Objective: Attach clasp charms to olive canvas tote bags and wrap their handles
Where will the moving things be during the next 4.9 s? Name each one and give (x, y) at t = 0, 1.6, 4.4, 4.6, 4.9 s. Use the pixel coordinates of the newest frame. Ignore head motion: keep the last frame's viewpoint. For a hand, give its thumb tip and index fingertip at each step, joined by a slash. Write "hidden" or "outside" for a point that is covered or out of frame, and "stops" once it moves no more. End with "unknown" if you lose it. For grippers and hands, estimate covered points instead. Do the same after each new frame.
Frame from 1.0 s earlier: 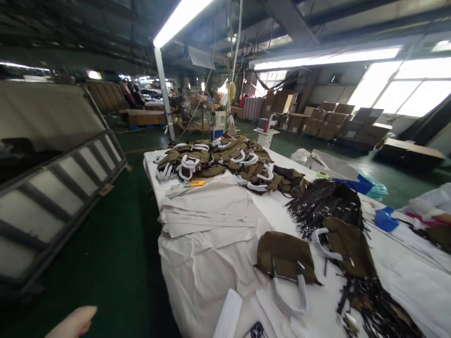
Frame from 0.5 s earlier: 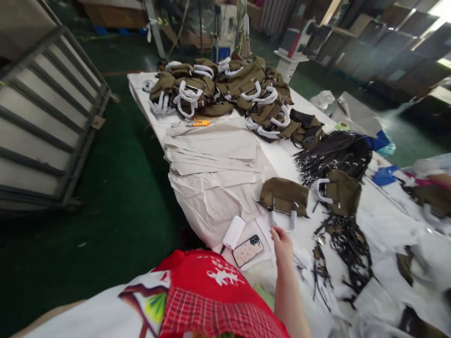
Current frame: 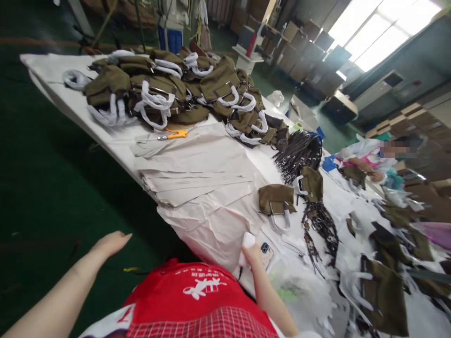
white power bank: (247, 248) (179, 145) hidden (186, 144) (188, 144)
left hand: (137, 230)/(132, 235) (189, 136)/(188, 138) unknown
right hand: (242, 245)/(246, 245) (213, 122)/(219, 125) unknown

